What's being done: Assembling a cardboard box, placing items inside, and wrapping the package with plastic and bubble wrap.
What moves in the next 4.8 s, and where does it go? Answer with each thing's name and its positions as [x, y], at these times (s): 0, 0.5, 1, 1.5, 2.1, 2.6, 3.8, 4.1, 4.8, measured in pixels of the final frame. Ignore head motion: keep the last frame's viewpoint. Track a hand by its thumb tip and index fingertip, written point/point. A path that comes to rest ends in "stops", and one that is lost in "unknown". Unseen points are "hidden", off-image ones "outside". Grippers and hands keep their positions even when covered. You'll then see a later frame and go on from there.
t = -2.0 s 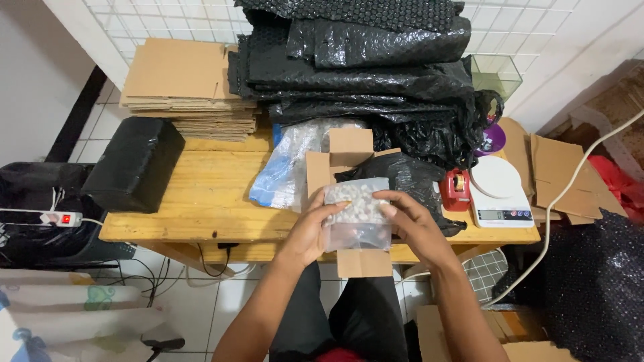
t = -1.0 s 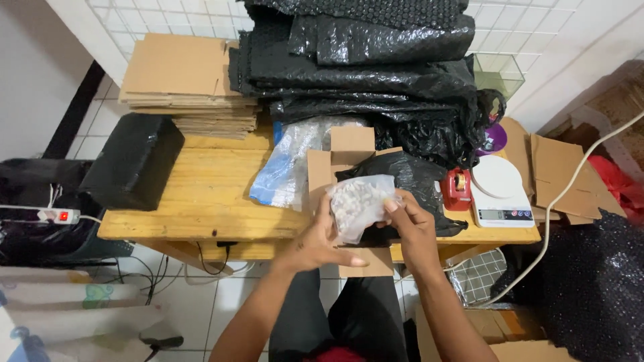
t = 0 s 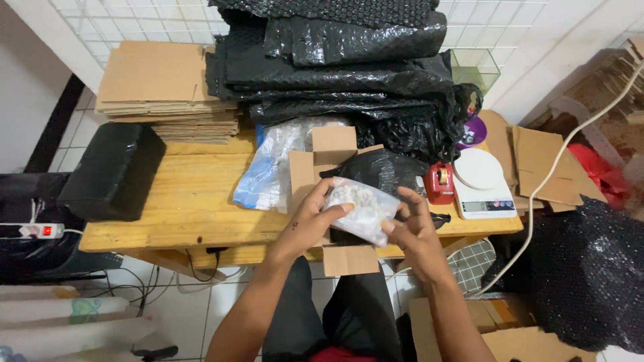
clear pouch of white pieces: [362, 211] [388, 246] [434, 227] [494, 226] [452, 219] [440, 204] [453, 198] [439, 217] [416, 233]
black plastic carrier bag: [387, 175] [387, 175] [387, 175] [375, 189] [400, 187] [398, 187] [392, 189] [403, 189] [393, 195]
left hand: [347, 204]/[346, 185] [390, 231]/[403, 222] [418, 189]/[416, 174] [424, 231]/[435, 216] [419, 239]/[430, 234] [403, 244]/[411, 237] [384, 217]/[405, 203] [389, 209]/[406, 173] [413, 195]/[416, 192]
right hand: [386, 225]/[399, 191] [389, 263]/[384, 207] [427, 232]/[423, 218] [486, 223]/[487, 215] [448, 220]/[444, 206] [431, 207]/[432, 187] [443, 200]/[443, 179] [428, 223]/[424, 206] [412, 247]/[400, 243]

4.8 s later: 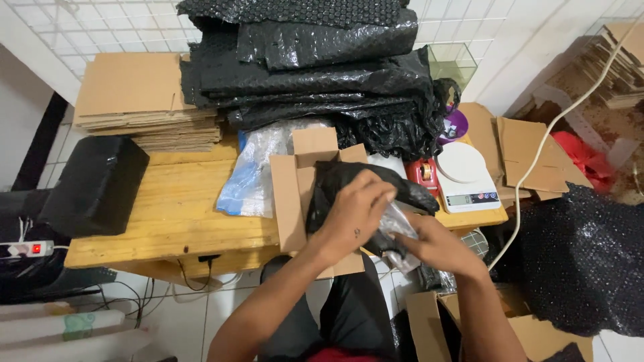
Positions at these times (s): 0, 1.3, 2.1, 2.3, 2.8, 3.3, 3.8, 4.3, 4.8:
black plastic carrier bag: [367, 196] [420, 248] [404, 230] [405, 231] [402, 236] [403, 228] [405, 229] [396, 223] [374, 210]
left hand: [392, 194]/[395, 191] [420, 235]/[418, 214] [324, 193]/[332, 201] [329, 202]/[333, 209] [361, 241]/[346, 211] [344, 236]/[339, 212] [350, 243]/[340, 206] [348, 244]/[334, 205] [331, 224]/[338, 204]
right hand: [395, 245]/[384, 242] [420, 272]/[412, 261] [419, 274]/[411, 259] [420, 276]/[411, 258] [415, 271]/[407, 251] [416, 268]/[407, 245] [412, 265]/[403, 240] [397, 230]/[386, 199] [393, 226]/[382, 192]

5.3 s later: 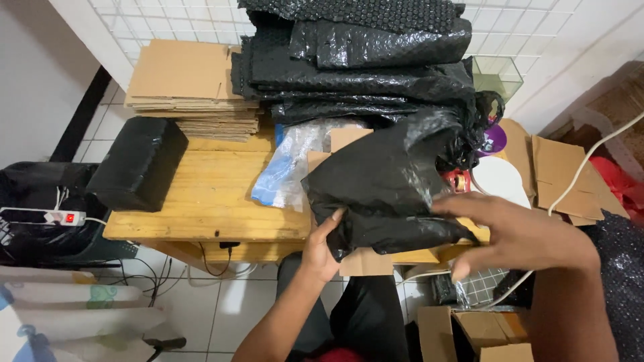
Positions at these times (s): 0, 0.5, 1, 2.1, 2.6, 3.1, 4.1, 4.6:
black plastic carrier bag: [382, 191] [396, 178] [389, 171] [355, 151] [353, 152] [358, 159] [354, 255] [377, 200]
left hand: [338, 214]/[349, 199] [344, 221]/[355, 204] [348, 219]/[344, 187] [340, 195]/[334, 178] [340, 197]/[337, 183] [305, 194]/[322, 182] [398, 217]/[416, 227] [329, 196]/[360, 196]
right hand: [454, 273]/[431, 205] [505, 171]/[480, 161] [523, 135]/[535, 134] [356, 216]/[362, 184] [338, 210]/[339, 189] [357, 210]/[354, 191] [390, 250]/[377, 229] [410, 196]/[409, 179]

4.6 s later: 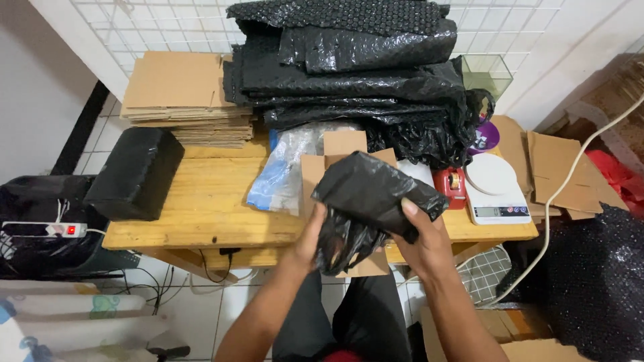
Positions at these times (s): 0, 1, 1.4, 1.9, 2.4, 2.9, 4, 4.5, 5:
black plastic carrier bag: [370, 203] [340, 203] [338, 195] [353, 204] [354, 197] [344, 195] stops
small open cardboard box: [350, 191] [350, 191] [350, 191] [350, 191] [346, 198] [345, 197] [348, 196] [359, 192] [369, 188]
left hand: [322, 200]/[354, 200] [338, 187]/[334, 185] [324, 188]/[334, 182] [354, 189]/[356, 191] [320, 201]/[308, 176] [317, 201]/[319, 180] [318, 202]/[322, 188] [331, 201]/[322, 187] [333, 201]/[324, 187]
right hand: [401, 198]/[401, 181] [354, 247]/[344, 220] [389, 250]/[368, 249] [360, 202]/[355, 189] [361, 193]/[363, 186] [348, 197]/[359, 191] [337, 221]/[340, 189] stops

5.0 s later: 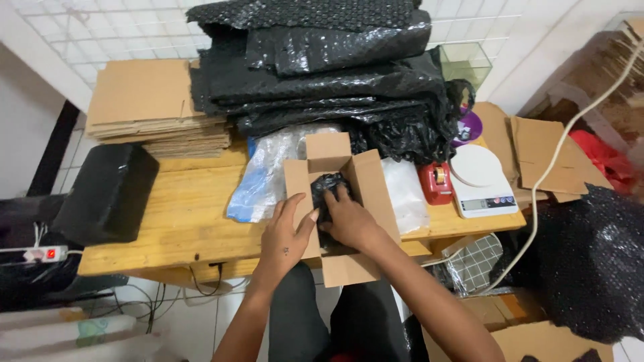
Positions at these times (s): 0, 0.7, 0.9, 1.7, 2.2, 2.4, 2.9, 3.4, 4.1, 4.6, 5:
tiny packet: hidden hidden hidden hidden hidden hidden hidden hidden [472, 135] [382, 186] hidden
left hand: [314, 210]/[305, 195] [322, 218]/[299, 196] [314, 216]/[299, 196] [314, 220]/[297, 198] [312, 221]/[294, 198] [312, 222]/[295, 198] [311, 224]/[296, 197] [310, 224]/[295, 198] [312, 220]/[296, 196] [317, 218]/[294, 194] [316, 217]/[296, 191]
right hand: [322, 227]/[328, 193] [370, 213]/[368, 198] [395, 201]/[384, 198] [470, 131]/[459, 132] [458, 139]/[458, 135] [453, 145]/[458, 136] [455, 141]/[456, 132] [466, 130]/[463, 127] [477, 127]/[477, 131] [382, 179]/[376, 173] [327, 214]/[321, 211]

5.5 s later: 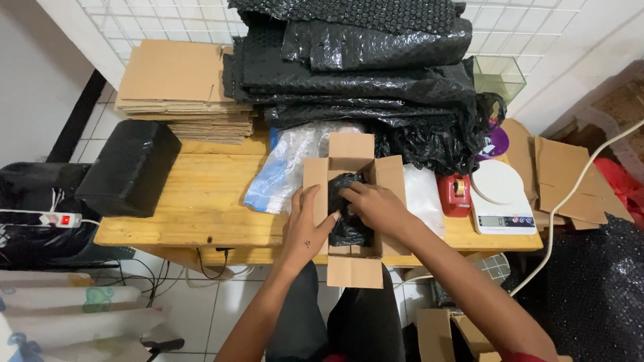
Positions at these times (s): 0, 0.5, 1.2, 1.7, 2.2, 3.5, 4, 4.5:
small open cardboard box: [353, 209] [355, 208] [352, 210] [353, 213] [358, 216] [367, 215] [365, 215] [357, 218]
left hand: [336, 214]/[319, 185] [337, 213]/[320, 184] [335, 214]/[318, 186] [337, 214]/[320, 185] [347, 202]/[325, 168] [364, 176]/[360, 162] [362, 157]/[355, 169] [353, 156]/[346, 167]
right hand: [352, 208]/[345, 198] [353, 216]/[348, 216] [366, 156]/[370, 142] [368, 158]/[368, 153] [372, 180]/[370, 176] [383, 204]/[395, 168] [382, 209]/[384, 169] [369, 220]/[365, 181]

